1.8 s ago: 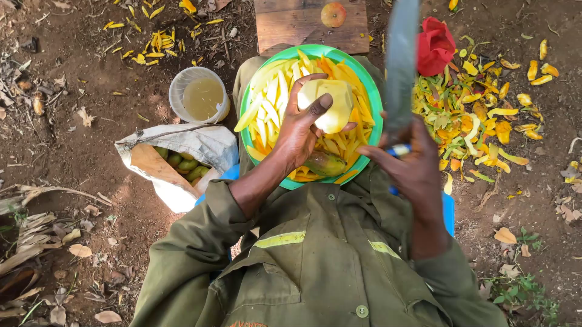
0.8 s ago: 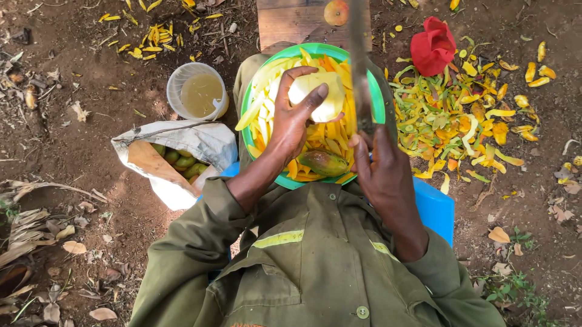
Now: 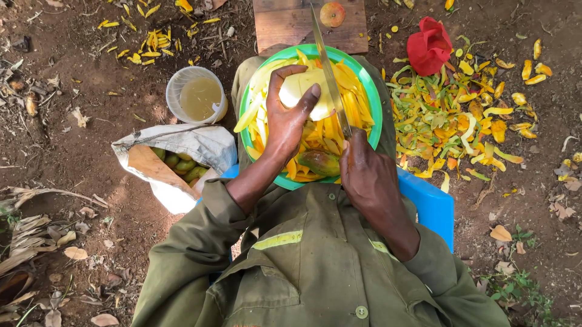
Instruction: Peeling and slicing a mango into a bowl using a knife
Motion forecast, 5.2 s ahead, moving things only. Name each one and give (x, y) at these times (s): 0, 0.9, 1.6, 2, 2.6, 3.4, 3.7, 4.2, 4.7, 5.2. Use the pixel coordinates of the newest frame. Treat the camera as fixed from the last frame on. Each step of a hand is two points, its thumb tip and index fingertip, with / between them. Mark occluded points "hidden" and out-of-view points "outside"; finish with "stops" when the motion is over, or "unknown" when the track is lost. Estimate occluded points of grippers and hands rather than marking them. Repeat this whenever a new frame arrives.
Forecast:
large knife with blue handle: (336, 98) (333, 105) (329, 108) (333, 116) (367, 114) (366, 130) (384, 93) (325, 109) stops
peeled mango: (309, 94) (309, 100) (303, 100) (304, 103) (312, 109) (290, 98) (301, 100) (296, 99) (296, 99) (300, 104)
left hand: (318, 89)/(300, 70) (326, 94)/(307, 73) (317, 90)/(299, 73) (318, 97)/(300, 77) (324, 102)/(310, 80) (312, 95)/(297, 72) (306, 92)/(297, 73) (305, 87)/(289, 73) (304, 88)/(286, 72) (307, 91)/(295, 78)
right hand: (347, 144)/(348, 131) (342, 148)/(347, 130) (338, 155)/(341, 140) (343, 157)/(345, 143) (361, 148)/(365, 141) (363, 148)/(362, 146) (362, 120)/(371, 115) (337, 146)/(339, 126) (339, 149)/(341, 135) (331, 153)/(336, 134)

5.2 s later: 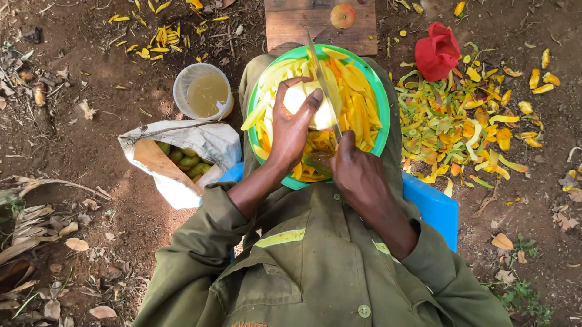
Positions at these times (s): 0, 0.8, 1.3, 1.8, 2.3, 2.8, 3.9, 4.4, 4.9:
large knife with blue handle: (332, 114) (334, 122) (342, 131) (346, 133) (346, 130) (344, 133) (356, 130) (343, 113) (332, 115)
left hand: (317, 91)/(306, 78) (304, 84)/(293, 70) (294, 76)/(300, 75) (287, 78)/(303, 77) (287, 76)/(303, 76) (290, 80)/(304, 80) (316, 89)/(304, 73) (311, 83)/(303, 70) (308, 87)/(303, 70)
right hand: (338, 154)/(344, 135) (345, 154)/(345, 141) (346, 150)/(335, 160) (350, 148)/(338, 165) (350, 143)/(340, 162) (347, 146)/(342, 170) (354, 140)/(347, 153) (347, 147)/(350, 139) (342, 148)/(345, 139)

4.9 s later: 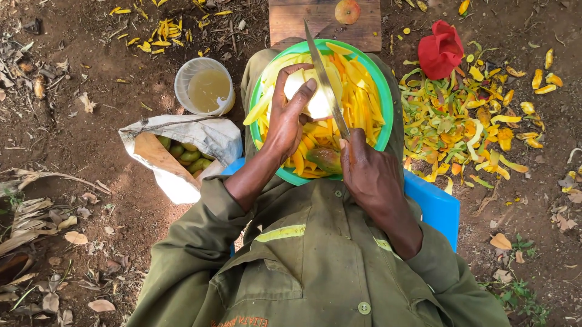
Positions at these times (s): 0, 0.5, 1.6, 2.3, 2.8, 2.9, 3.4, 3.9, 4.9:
large knife with blue handle: (336, 111) (340, 114) (333, 111) (371, 92) (387, 87) (396, 83) (356, 34) (363, 48) (327, 99)
peeled mango: (309, 93) (313, 97) (313, 95) (324, 103) (312, 92) (296, 80) (294, 79) (304, 82) (307, 88)
left hand: (312, 82)/(307, 65) (319, 91)/(309, 67) (319, 90)/(307, 68) (330, 101)/(321, 73) (314, 91)/(306, 63) (298, 78)/(290, 57) (294, 78)/(288, 56) (297, 78)/(290, 54) (309, 92)/(297, 63)
right hand: (345, 144)/(348, 135) (347, 149)/(353, 138) (340, 151)/(346, 132) (343, 120)/(357, 103) (361, 113)/(367, 105) (372, 102)/(378, 100) (345, 54)/(350, 48) (364, 66)/(364, 60) (341, 139)/(342, 126)

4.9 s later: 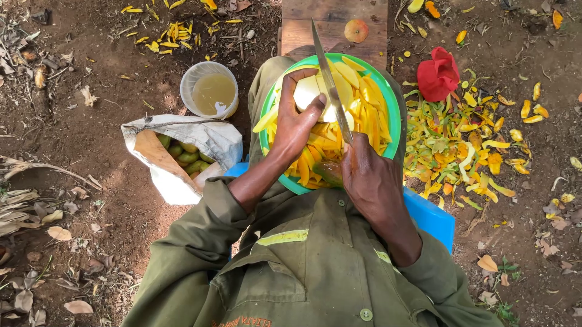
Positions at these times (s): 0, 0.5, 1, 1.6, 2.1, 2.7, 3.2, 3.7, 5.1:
large knife with blue handle: (338, 109) (340, 114) (341, 116) (336, 107) (337, 110) (372, 92) (402, 91) (386, 49) (413, 65)
peeled mango: (320, 97) (322, 99) (323, 101) (325, 106) (323, 103) (328, 106) (320, 97) (312, 84) (300, 77)
left hand: (322, 101)/(312, 73) (327, 107)/(315, 77) (330, 110)/(318, 78) (325, 103)/(316, 81) (327, 105)/(316, 80) (334, 111)/(326, 82) (319, 101)/(311, 71) (309, 87)/(299, 64) (288, 73)/(282, 56)
right hand: (350, 148)/(351, 136) (349, 157)/(354, 143) (350, 161)/(356, 146) (339, 143)/(346, 128) (344, 146)/(348, 139) (348, 119)/(353, 112) (380, 112)/(385, 110) (370, 76)/(372, 57) (386, 84)/(394, 70)

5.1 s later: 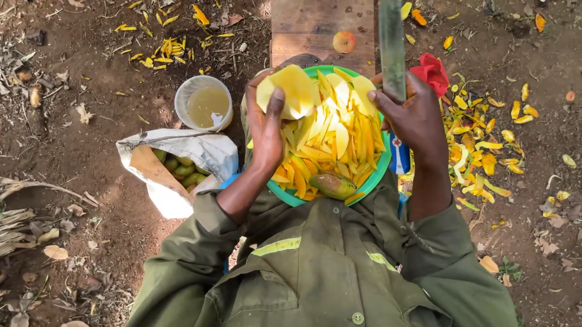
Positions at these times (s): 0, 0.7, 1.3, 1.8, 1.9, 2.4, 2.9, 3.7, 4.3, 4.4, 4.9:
large knife with blue handle: (394, 77) (362, 72) (337, 100) (338, 103) (342, 103) (310, 116) (311, 114) (315, 122) (310, 124) (312, 122) (320, 131)
peeled mango: (286, 93) (307, 105) (314, 111) (316, 121) (316, 120) (290, 102) (291, 101) (296, 105) (297, 110) (300, 109) (305, 112)
left hand: (272, 90)/(267, 73) (307, 105)/(299, 77) (310, 104)/(314, 80) (300, 109)/(319, 92) (305, 109)/(321, 92) (278, 96)/(277, 78) (274, 94)/(273, 77) (289, 97)/(286, 83) (291, 96)/(287, 84) (296, 98)/(291, 83) (300, 108)/(297, 90)
right hand: (369, 96)/(376, 83) (357, 92)/(358, 88) (319, 134)/(331, 125) (328, 134)/(338, 126) (331, 133)/(337, 124) (322, 154)/(323, 144) (325, 156)/(326, 152) (326, 163)/(330, 149) (318, 159)/(322, 141) (320, 160)/(326, 143) (330, 169)/(335, 156)

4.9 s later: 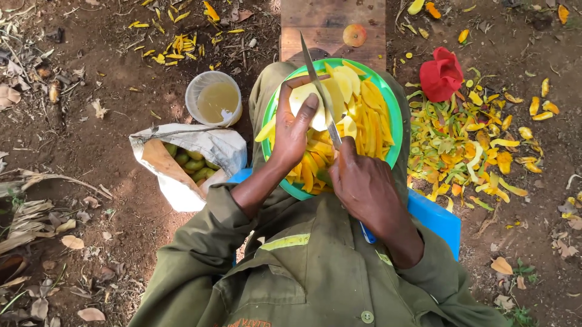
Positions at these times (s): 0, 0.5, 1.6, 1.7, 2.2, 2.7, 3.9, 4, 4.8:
large knife with blue handle: (329, 123) (330, 119) (367, 95) (366, 94) (331, 112) (333, 114) (329, 124) (329, 125) (340, 140)
peeled mango: (314, 104) (312, 103) (322, 112) (321, 111) (302, 98) (304, 101) (309, 105) (310, 106) (302, 100)
left hand: (310, 99)/(306, 81) (306, 94)/(307, 79) (319, 102)/(323, 85) (317, 101)/(320, 81) (299, 89)/(294, 71) (303, 93)/(297, 76) (309, 99)/(297, 81) (312, 100)/(298, 81) (298, 86)/(298, 73)
right hand: (339, 161)/(344, 149) (340, 156)/(342, 144) (339, 115)/(352, 103) (346, 114)/(362, 108) (342, 147)/(342, 132) (344, 152)/(347, 134) (332, 157)/(338, 140) (333, 158)/(339, 142) (341, 164)/(341, 163)

